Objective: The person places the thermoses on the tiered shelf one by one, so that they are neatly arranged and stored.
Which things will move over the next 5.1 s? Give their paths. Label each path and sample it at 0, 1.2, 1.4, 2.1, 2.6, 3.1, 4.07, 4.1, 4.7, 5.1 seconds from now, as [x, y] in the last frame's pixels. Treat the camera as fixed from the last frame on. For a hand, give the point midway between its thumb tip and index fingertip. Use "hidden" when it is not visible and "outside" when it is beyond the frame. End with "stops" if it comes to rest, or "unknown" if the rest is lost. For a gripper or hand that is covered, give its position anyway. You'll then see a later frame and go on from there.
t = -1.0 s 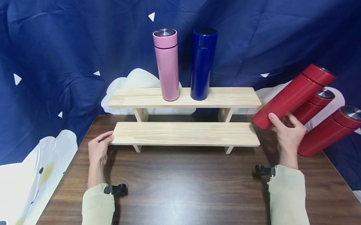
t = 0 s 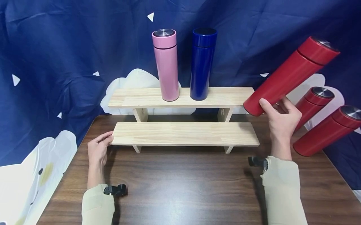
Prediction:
red thermos with steel lid: [289, 77] [250, 65] [246, 64] [237, 63] stops
right hand: [271, 97] [243, 82] [240, 81] [234, 79] [233, 79] [235, 80] [252, 90] [253, 91] [270, 96] [286, 100]

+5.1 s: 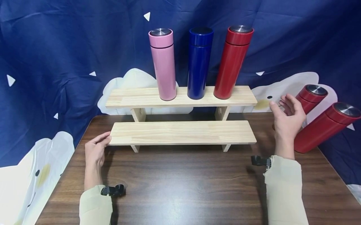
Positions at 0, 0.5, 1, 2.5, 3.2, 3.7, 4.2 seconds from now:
right hand: [282, 98] [300, 101] [318, 101] unknown

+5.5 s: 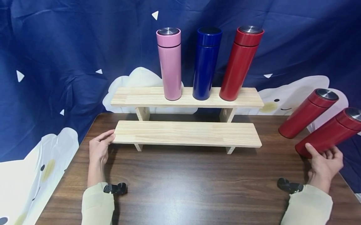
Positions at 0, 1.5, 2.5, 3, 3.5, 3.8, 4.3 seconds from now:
red thermos with steel lid: [331, 133] [330, 121] [298, 101] [275, 96] [238, 96] [218, 99] [199, 102]
right hand: [319, 144] [316, 131] [279, 117] [260, 112] [231, 111] [215, 114] [200, 116]

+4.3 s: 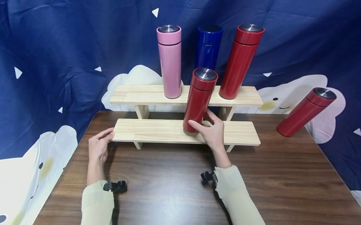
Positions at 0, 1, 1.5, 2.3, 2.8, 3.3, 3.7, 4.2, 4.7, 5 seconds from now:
red thermos with steel lid: [199, 101] [186, 105] stops
right hand: [200, 114] [190, 116] [191, 116] [197, 116] [215, 113] [248, 113] [277, 116] [298, 123] [305, 124] [303, 124]

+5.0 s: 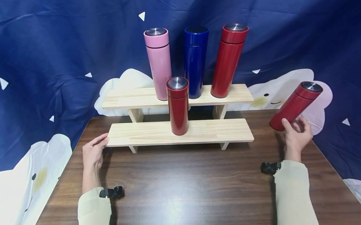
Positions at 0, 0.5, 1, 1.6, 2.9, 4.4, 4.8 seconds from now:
red thermos with steel lid: [296, 106] [296, 106] [295, 106] [296, 106] [302, 103] [298, 91] [285, 91]
right hand: [294, 118] [292, 118] [290, 116] [290, 116] [289, 115] [279, 108] [269, 108]

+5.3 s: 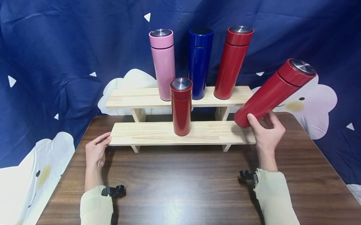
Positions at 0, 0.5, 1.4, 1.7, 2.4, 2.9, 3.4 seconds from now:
red thermos with steel lid: [274, 93] [257, 95] [224, 103] [219, 104] [214, 105] stops
right hand: [260, 110] [248, 111] [223, 116] [219, 117] [216, 117] stops

